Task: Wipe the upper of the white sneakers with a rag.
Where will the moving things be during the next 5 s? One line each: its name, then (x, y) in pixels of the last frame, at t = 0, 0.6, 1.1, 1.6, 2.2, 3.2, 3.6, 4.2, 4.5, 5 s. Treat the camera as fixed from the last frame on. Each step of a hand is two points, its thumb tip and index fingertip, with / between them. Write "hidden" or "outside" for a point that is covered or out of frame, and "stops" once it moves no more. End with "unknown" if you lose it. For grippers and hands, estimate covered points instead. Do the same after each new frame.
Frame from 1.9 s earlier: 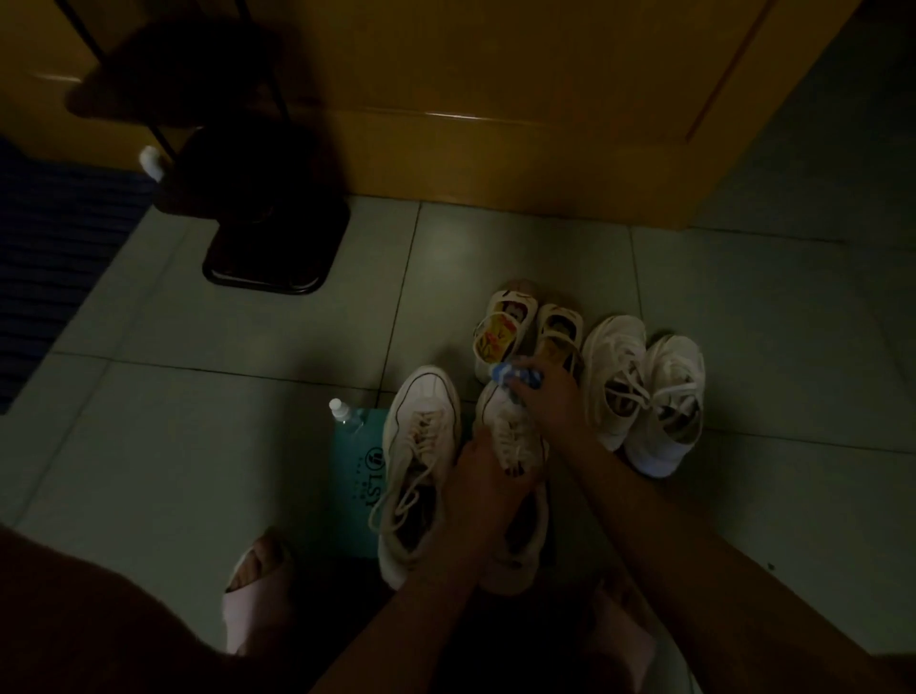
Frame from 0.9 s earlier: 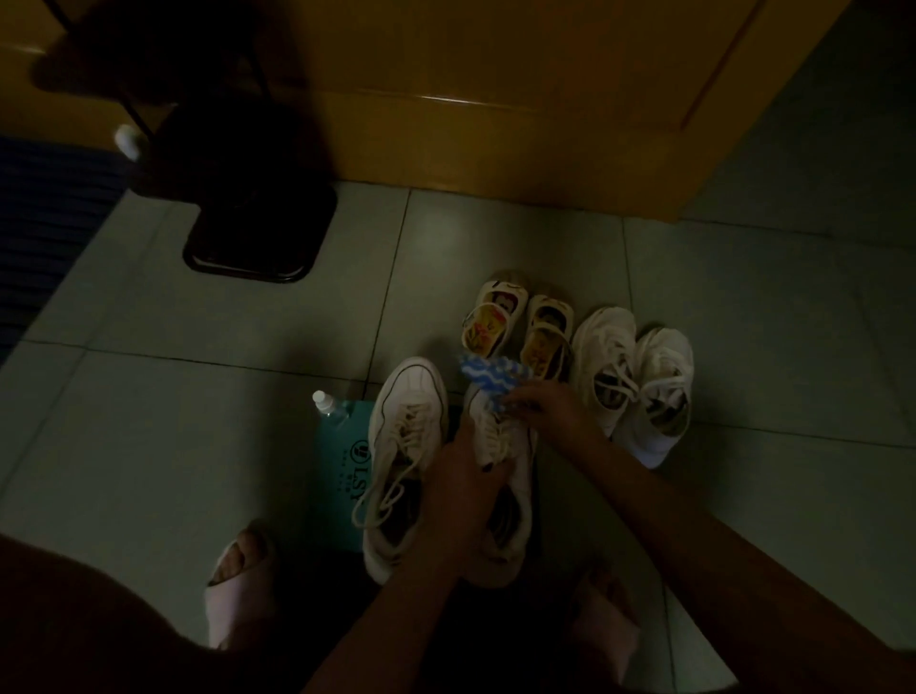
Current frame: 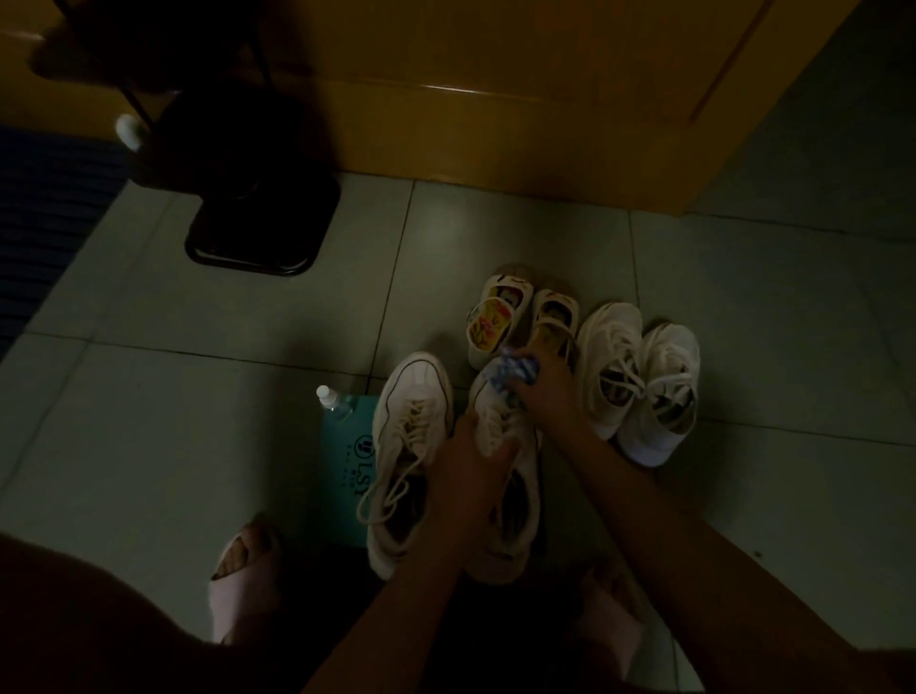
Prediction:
blue and white wavy-patterned rag: (514, 372) (496, 376) (493, 384) (514, 343) (544, 412) (540, 445) (570, 442) (504, 356) (490, 358) (538, 383)
left hand: (517, 432)/(484, 409) (512, 438)/(490, 423) (511, 438)/(491, 422) (509, 442)/(481, 421) (510, 443)/(484, 420) (508, 446)/(483, 423) (507, 438)/(493, 426) (506, 443)/(492, 431) (511, 438)/(492, 418) (508, 440)/(484, 403)
right hand: (506, 378)/(517, 362) (484, 388)/(485, 365) (484, 397)/(485, 371) (523, 352)/(526, 352) (545, 424)/(532, 430) (549, 452)/(540, 432) (574, 437)/(574, 429) (507, 353)/(509, 350) (489, 357)/(497, 364) (543, 377)/(548, 386)

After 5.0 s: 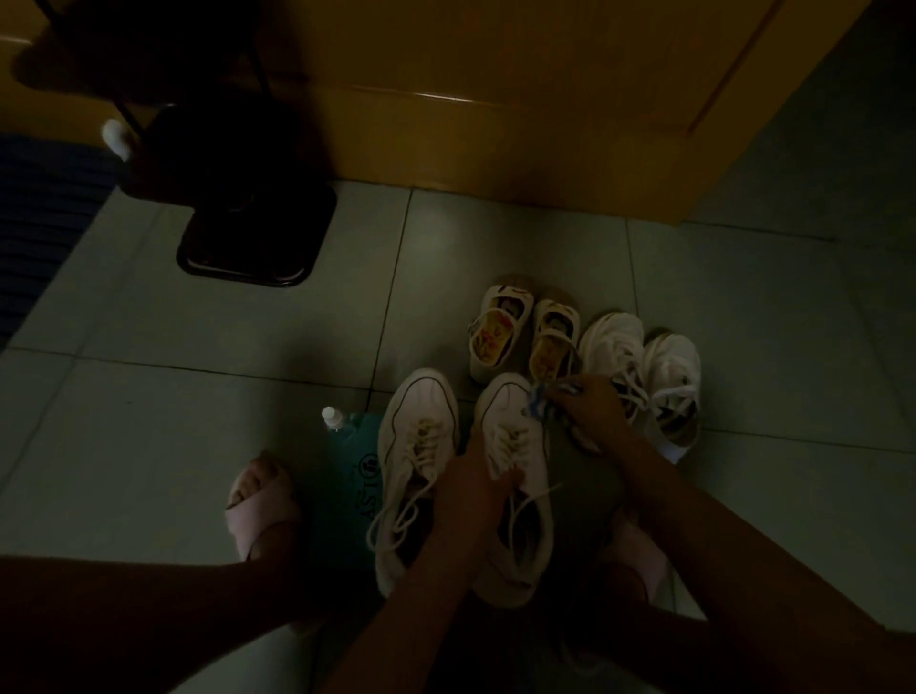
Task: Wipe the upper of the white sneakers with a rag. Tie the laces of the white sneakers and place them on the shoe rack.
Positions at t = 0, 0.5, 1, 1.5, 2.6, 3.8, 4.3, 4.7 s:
blue and white wavy-patterned rag: (545, 401) (537, 403) (583, 438) (470, 435) (303, 585) stops
white shoelace: (419, 462) (419, 462) (419, 462) (419, 462) (415, 466) (425, 435) (427, 396) (410, 414)
left hand: (518, 461)/(492, 422) (513, 461)/(492, 433) (451, 408)/(441, 386) (387, 405)/(389, 398) (388, 491)/(405, 464) (407, 389)/(427, 389) (442, 401)/(450, 404) (410, 378)/(413, 398)
right hand: (549, 393)/(554, 401) (537, 399)/(535, 387) (595, 420)/(576, 404) (476, 406)/(474, 380) (418, 471)/(420, 470) (470, 356)/(461, 370) (427, 344)/(431, 367) (444, 383)/(441, 393)

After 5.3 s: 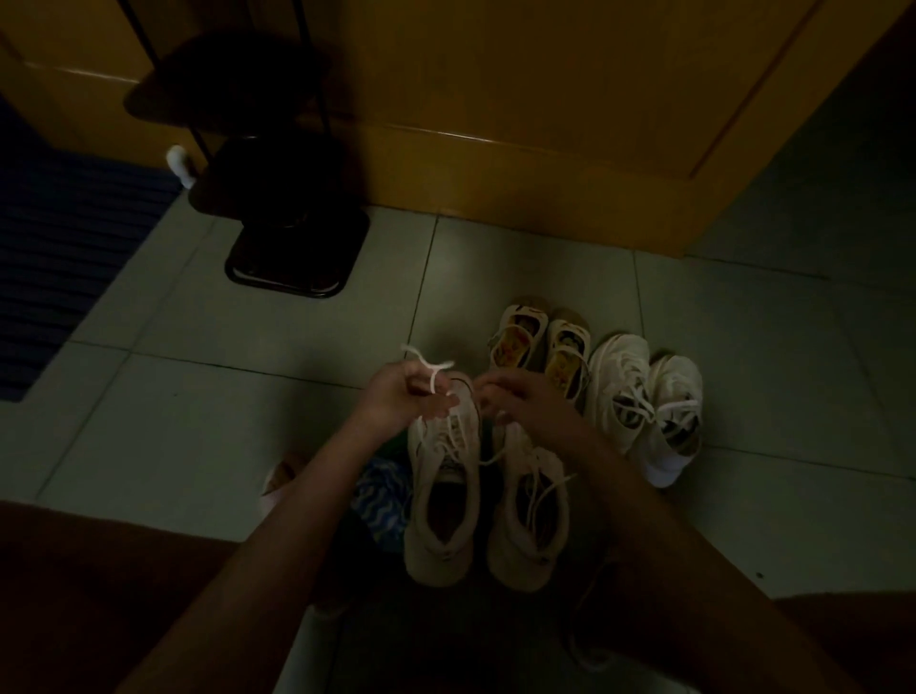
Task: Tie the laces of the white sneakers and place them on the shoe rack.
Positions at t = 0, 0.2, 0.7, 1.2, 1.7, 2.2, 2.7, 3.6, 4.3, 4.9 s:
white shoelace: (448, 409) (451, 403) (449, 401) (451, 401) (451, 390) (451, 397) (449, 452) (448, 450) (448, 445) (464, 429)
left hand: (451, 407)/(449, 391) (450, 408)/(449, 394) (447, 404)/(443, 388) (452, 392)/(447, 381) (448, 392)/(441, 384) (426, 379)/(436, 386) (383, 448)/(381, 463) (428, 450)/(427, 465) (421, 406)/(444, 407) (456, 433)/(472, 436)
right hand: (487, 388)/(474, 387) (463, 401)/(446, 385) (460, 396)/(454, 392) (457, 406)/(447, 396) (517, 364)/(520, 355) (481, 404)/(476, 399) (521, 437)/(499, 421) (471, 458)/(468, 451) (472, 471)/(496, 463) (460, 415)/(463, 413)

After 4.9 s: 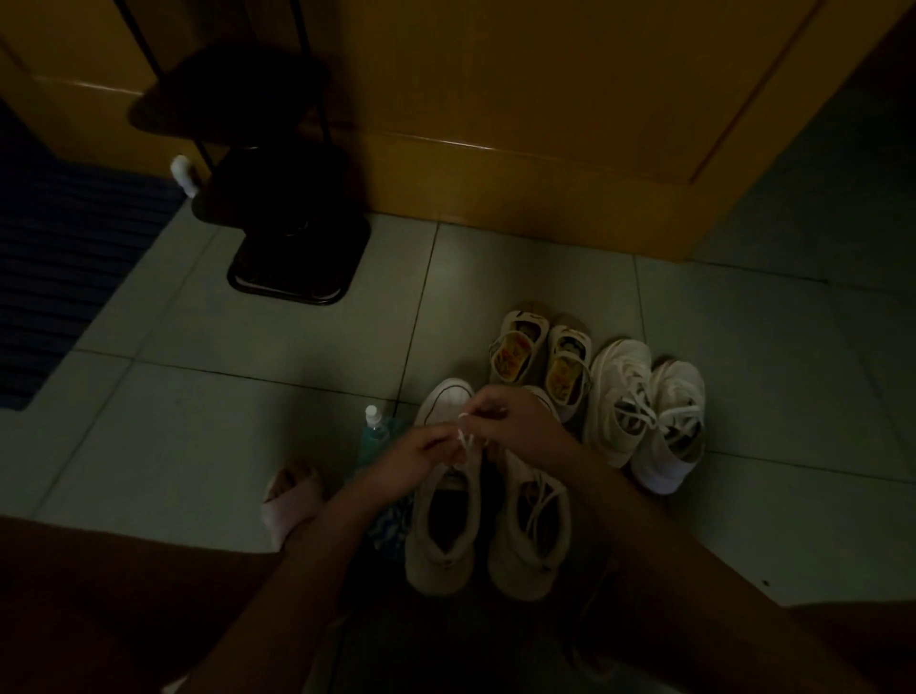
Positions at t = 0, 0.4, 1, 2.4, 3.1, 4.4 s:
white shoelace: (464, 436) (453, 431) (447, 435) (458, 435) (454, 451) (454, 458)
left hand: (456, 440)/(473, 443) (459, 430)/(470, 439) (442, 424)/(456, 425) (453, 445)/(460, 433) (396, 430)/(399, 433) (392, 438)/(396, 441)
right hand: (460, 422)/(463, 420) (465, 408)/(458, 405) (457, 431)/(461, 429) (462, 436)/(459, 414) (499, 455)/(492, 453) (513, 445)/(508, 446)

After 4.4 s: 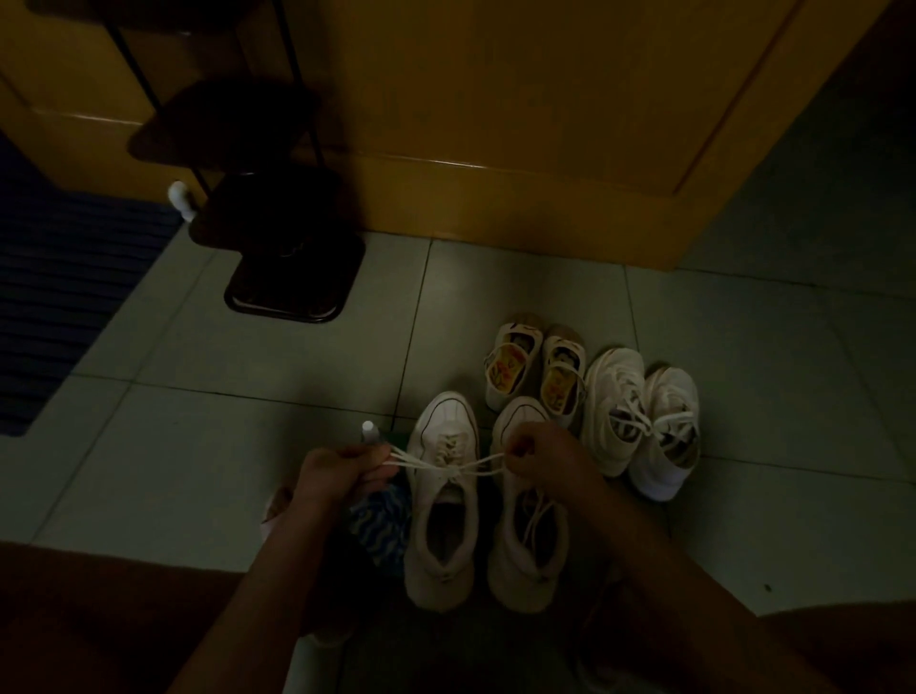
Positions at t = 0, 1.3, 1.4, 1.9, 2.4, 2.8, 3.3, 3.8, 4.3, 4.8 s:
white shoelace: (537, 512) (537, 512) (537, 512) (540, 498) (552, 485) (568, 492) (558, 493) (566, 496) (564, 484) (551, 478)
left hand: (388, 452)/(393, 455) (431, 470)/(431, 464) (430, 447)/(431, 442) (518, 481)/(523, 461) (527, 477)/(530, 458) (531, 477)/(527, 462) (534, 474)/(527, 467) (528, 476)/(528, 463) (543, 486)/(530, 474) (513, 463)/(513, 452)
right hand: (508, 455)/(503, 456) (519, 442)/(510, 434) (533, 442)/(524, 431) (542, 495)/(561, 489) (550, 458)/(553, 463) (585, 417)/(582, 422) (531, 478)/(546, 470) (558, 436)/(559, 441) (560, 447)/(562, 445) (554, 468)/(552, 460)

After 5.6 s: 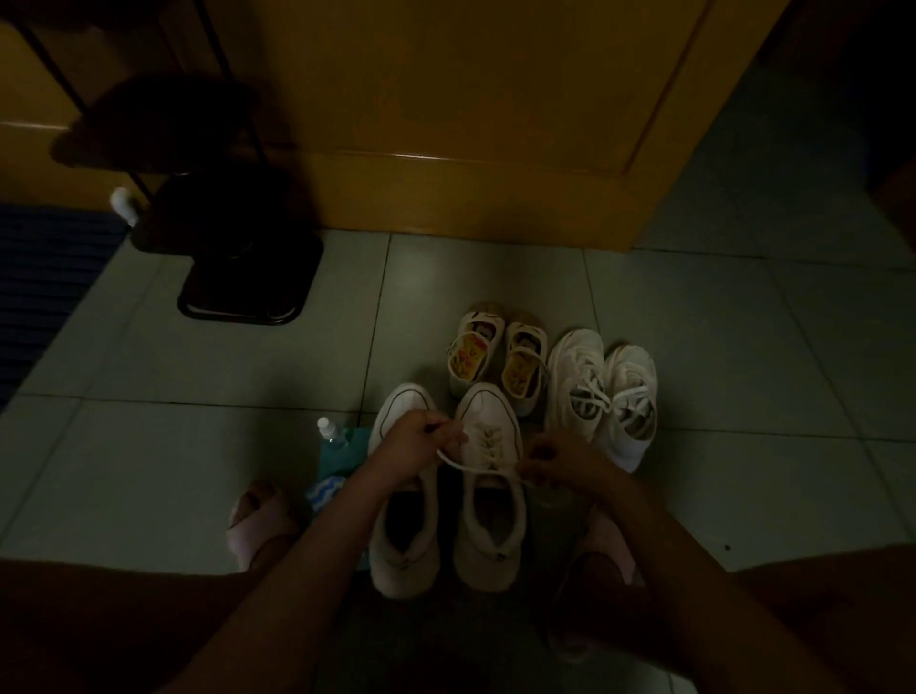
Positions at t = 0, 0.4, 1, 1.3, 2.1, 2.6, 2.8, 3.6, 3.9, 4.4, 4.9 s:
white shoelace: (487, 465) (482, 462) (489, 448) stops
left hand: (459, 423)/(462, 441) (436, 438)/(435, 446) (477, 406)/(495, 423) (486, 418)/(495, 426) (495, 425)/(501, 442) (487, 438)/(490, 431) (491, 446)/(491, 434) (493, 449)/(498, 428) (490, 442)/(494, 433) (455, 429)/(458, 436) (445, 424)/(450, 437)
right hand: (518, 464)/(524, 464) (533, 464)/(544, 479) (503, 431)/(503, 427) (492, 416)/(498, 423) (498, 438)/(495, 427) (498, 455)/(497, 444) (498, 460)/(499, 451) (506, 449)/(492, 428) (503, 448)/(497, 443) (527, 455)/(535, 462) (533, 438)/(530, 439)

